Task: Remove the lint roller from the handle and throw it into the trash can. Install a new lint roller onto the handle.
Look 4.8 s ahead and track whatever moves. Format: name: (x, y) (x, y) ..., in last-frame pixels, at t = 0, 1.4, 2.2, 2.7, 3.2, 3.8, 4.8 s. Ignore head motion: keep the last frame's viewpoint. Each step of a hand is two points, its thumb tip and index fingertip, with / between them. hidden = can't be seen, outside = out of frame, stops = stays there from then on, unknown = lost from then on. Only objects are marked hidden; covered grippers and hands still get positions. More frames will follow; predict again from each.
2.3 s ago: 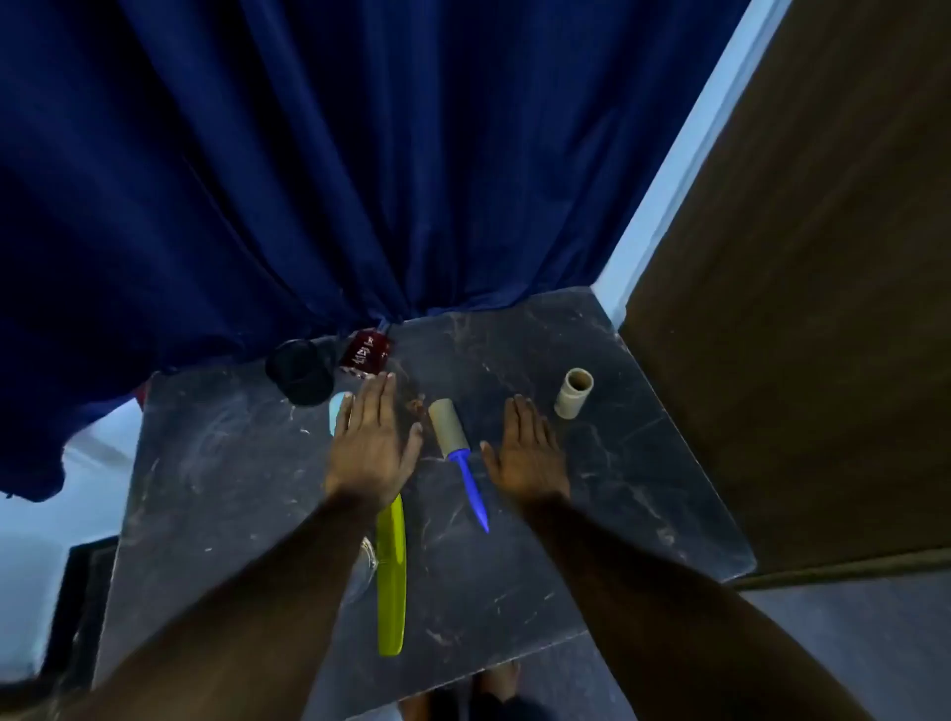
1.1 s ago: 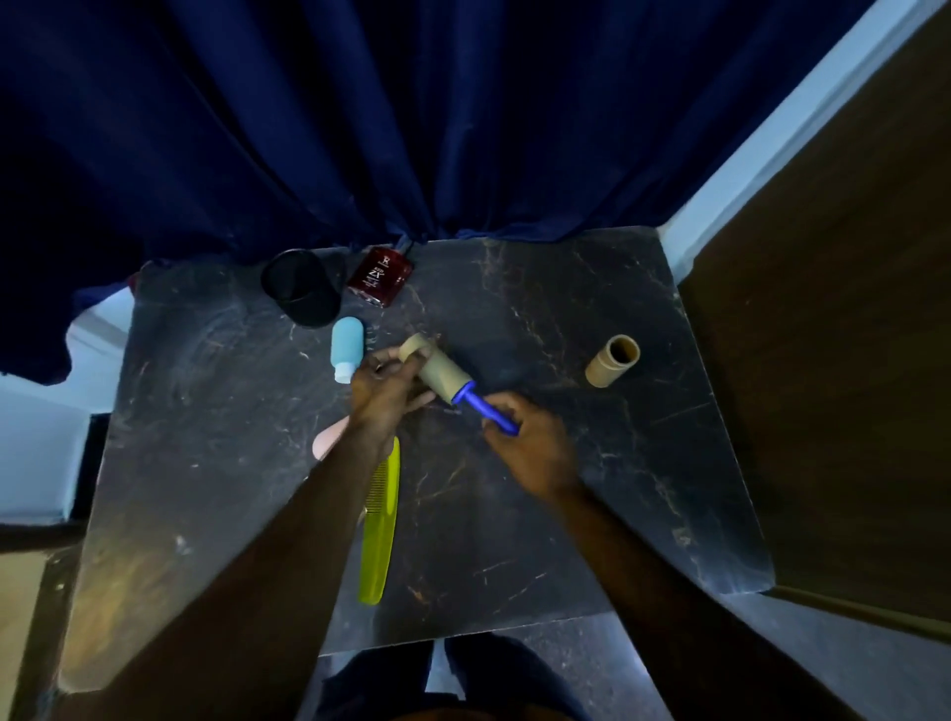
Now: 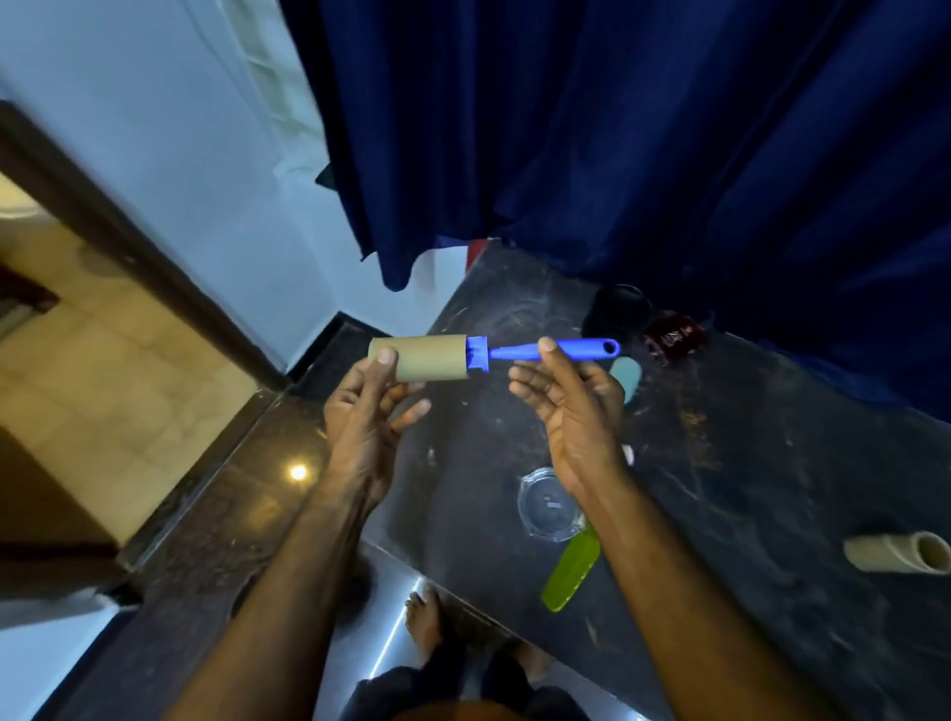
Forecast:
blue lint roller handle: (502, 352) (296, 400) (219, 478) (206, 496) (225, 515) (288, 468) (663, 467)
plain brown lint roll: (419, 358) (201, 453) (148, 557) (174, 617) (213, 617) hidden hidden
left hand: (393, 352)/(403, 355) (170, 472)/(177, 462) (127, 575)/(168, 545) (160, 633)/(173, 600) (161, 660)/(223, 630) (172, 570)/(232, 535) (549, 337)/(596, 348)
right hand: (542, 348)/(539, 350) (304, 379)/(309, 389) (231, 471)/(233, 473) (213, 485)/(217, 483) (234, 497)/(231, 497) (305, 451)/(300, 451) (696, 483)/(691, 468)

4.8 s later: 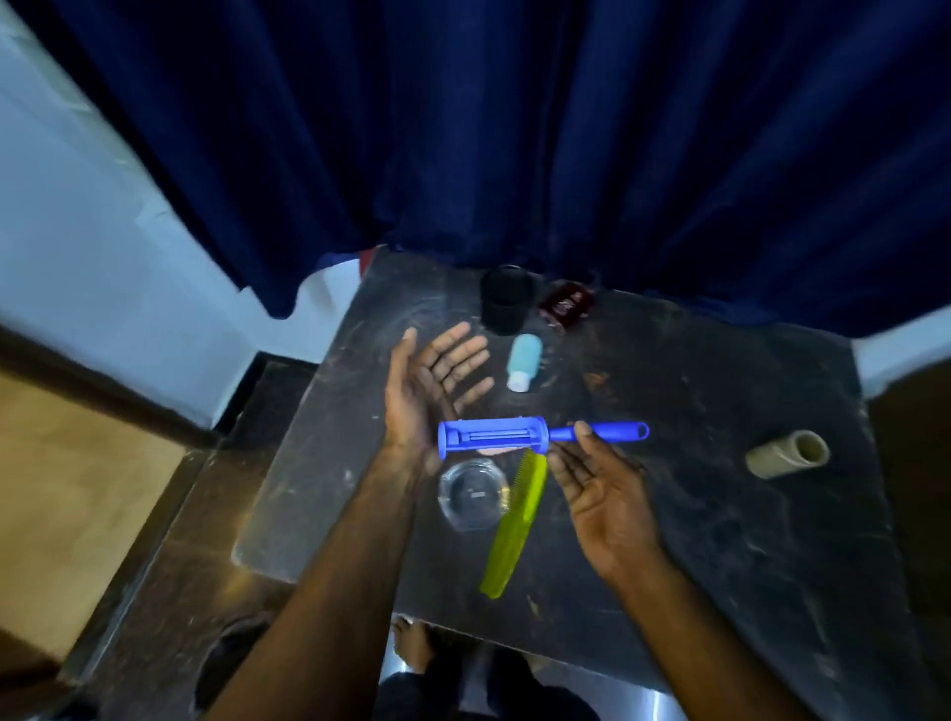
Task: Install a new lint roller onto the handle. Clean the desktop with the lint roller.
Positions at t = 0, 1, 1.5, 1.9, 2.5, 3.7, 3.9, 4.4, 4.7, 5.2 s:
blue lint roller handle: (547, 434) (942, 538) outside (946, 473) (884, 460) (740, 407) (696, 403) (634, 441) (620, 456) (627, 462)
beige lint roll with white stripe: (786, 455) (870, 457) (924, 414) outside outside (780, 387) (736, 367) (654, 393) (631, 407) (637, 410)
left hand: (416, 333)/(471, 333) (820, 467)/(823, 445) (765, 387)/(750, 377) (769, 375)/(759, 373) (775, 393)/(733, 397) (706, 396)/(677, 399) (653, 371)/(656, 378) (610, 421)/(601, 388) (597, 470)/(597, 370) (603, 466)/(600, 368)
right hand: (577, 442)/(570, 428) outside outside outside (912, 468)/(914, 463) (741, 409)/(746, 406) (735, 423)/(729, 412) (627, 461)/(644, 480) (615, 470)/(624, 475) (621, 474)/(638, 466)

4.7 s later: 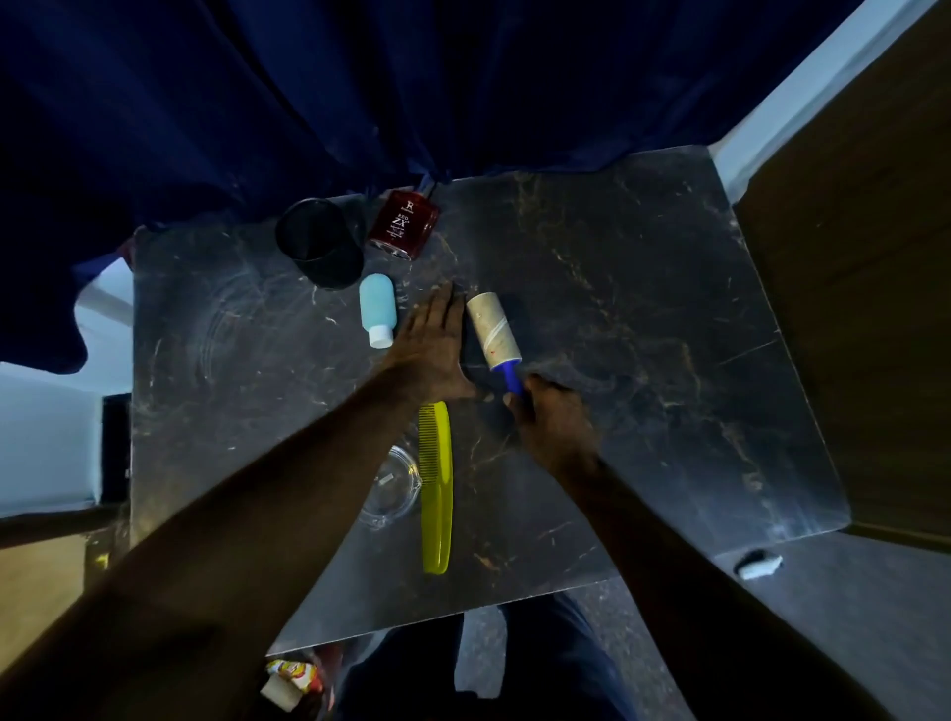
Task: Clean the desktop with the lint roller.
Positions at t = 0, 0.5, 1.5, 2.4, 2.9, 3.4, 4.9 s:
blue lint roller handle: (511, 375) (522, 375) (684, 369) (575, 355) (512, 365) (545, 352) (695, 353)
beige lint roll with white stripe: (493, 330) (507, 328) (691, 324) (567, 310) (496, 320) (530, 310) (702, 309)
right hand: (510, 393)/(523, 391) (520, 392)/(535, 373) (678, 380)/(686, 378) (574, 369)/(587, 357) (510, 380)/(525, 364) (543, 367)/(554, 356) (688, 362)/(695, 360)

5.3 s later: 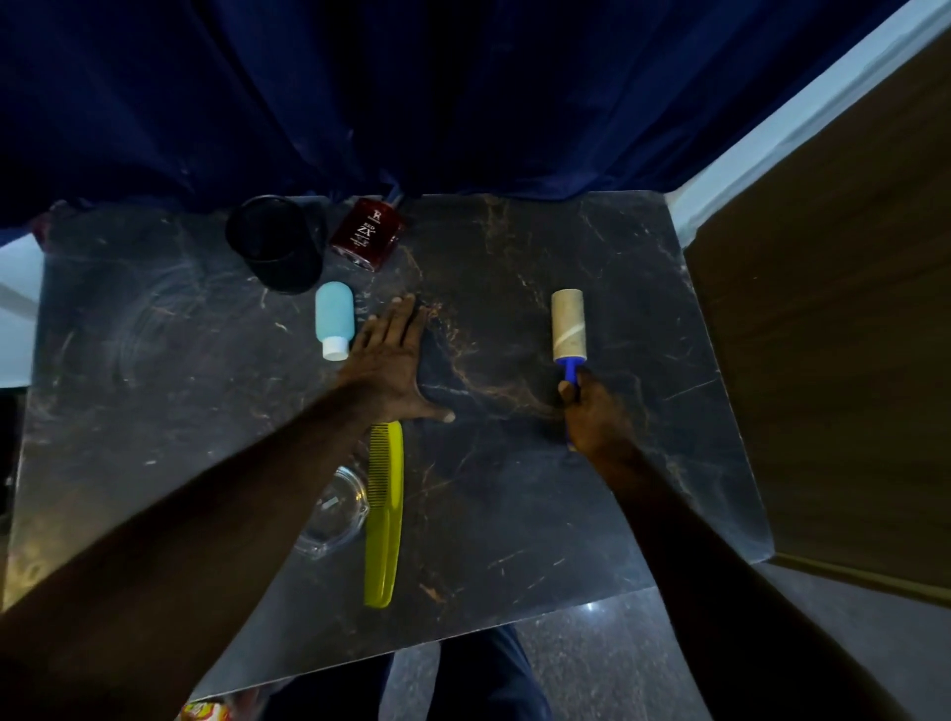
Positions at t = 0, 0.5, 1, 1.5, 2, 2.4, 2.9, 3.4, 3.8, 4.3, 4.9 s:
blue lint roller handle: (571, 369) (480, 379) (484, 378) (604, 368) (658, 386) (666, 389) (571, 357) (489, 365) (460, 373) (504, 363) (546, 360)
beige lint roll with white stripe: (568, 324) (467, 334) (472, 333) (605, 324) (672, 345) (682, 350) (571, 311) (477, 319) (446, 327) (496, 318) (543, 314)
right hand: (567, 384)/(574, 375) (479, 393)/(491, 381) (485, 391)/(498, 378) (600, 381)/(606, 376) (652, 392)/(653, 399) (656, 395)/(655, 401) (569, 366)/(577, 364) (490, 377)/(500, 366) (459, 387)/(471, 375) (503, 375)/(513, 368) (543, 371)/(554, 365)

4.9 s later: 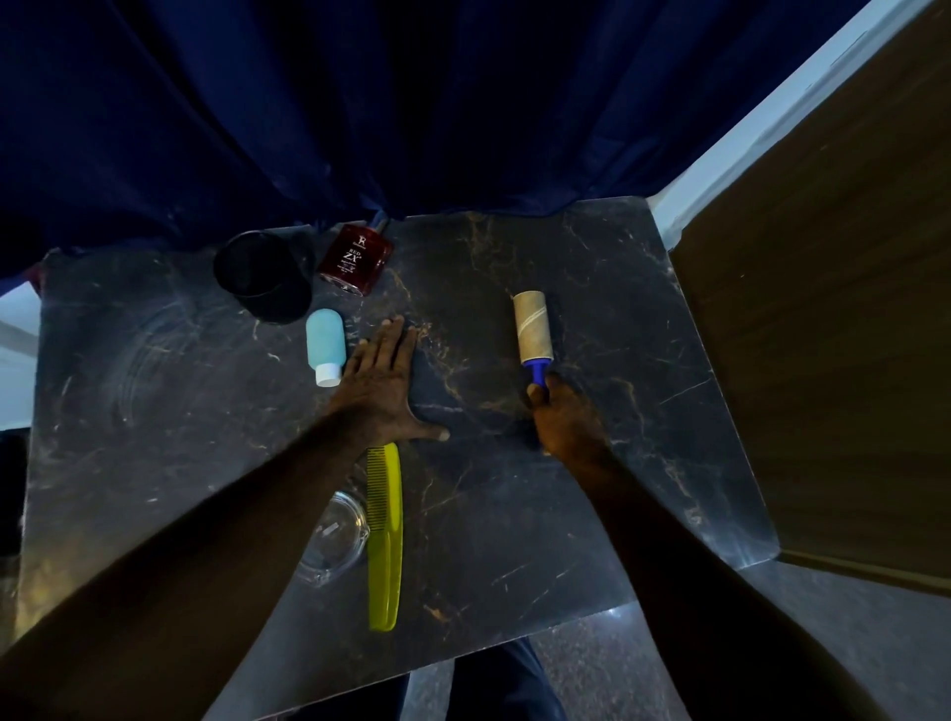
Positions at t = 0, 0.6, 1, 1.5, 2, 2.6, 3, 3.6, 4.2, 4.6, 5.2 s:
blue lint roller handle: (538, 372) (625, 380) (671, 397) (667, 395) (590, 382) (495, 401) (474, 408) (535, 390) (593, 390) (650, 405) (694, 426)
beige lint roll with white stripe: (532, 327) (630, 337) (682, 358) (673, 354) (586, 336) (474, 358) (452, 367) (525, 345) (594, 345) (660, 362) (713, 390)
right hand: (535, 383)/(546, 376) (616, 392)/(618, 394) (657, 405)/(663, 410) (657, 407)/(662, 413) (585, 395)/(593, 390) (499, 418)/(507, 406) (480, 432)/(491, 404) (533, 405)/(545, 394) (589, 400)/(597, 399) (642, 412)/(643, 418) (678, 432)/(679, 446)

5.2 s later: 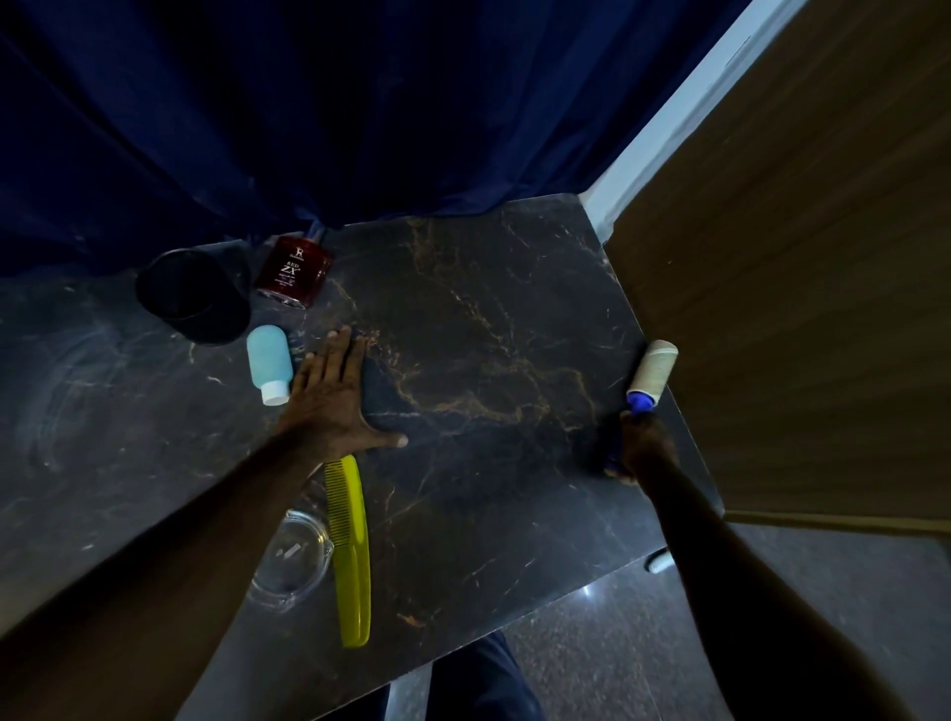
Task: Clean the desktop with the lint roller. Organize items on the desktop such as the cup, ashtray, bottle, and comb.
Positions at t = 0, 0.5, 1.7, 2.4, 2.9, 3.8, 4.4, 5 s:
blue lint roller handle: (639, 406) (559, 379) (448, 385) (442, 388) (439, 389) (439, 389) hidden hidden
beige lint roll with white stripe: (652, 370) (557, 336) (433, 343) (425, 345) stops
left hand: (412, 442)/(357, 331) (411, 441)/(356, 329) (408, 441)/(356, 330) (402, 441)/(354, 332) (401, 435)/(356, 332) (196, 364)/(115, 329) (216, 345)/(120, 301) (211, 338)/(141, 294)
right hand: (625, 413)/(628, 425) (553, 396)/(555, 399) (447, 401)/(464, 394) (429, 417)/(469, 398) (426, 421)/(465, 400) (423, 422)/(455, 402) (305, 342)/(351, 315) (214, 324)/(217, 272)

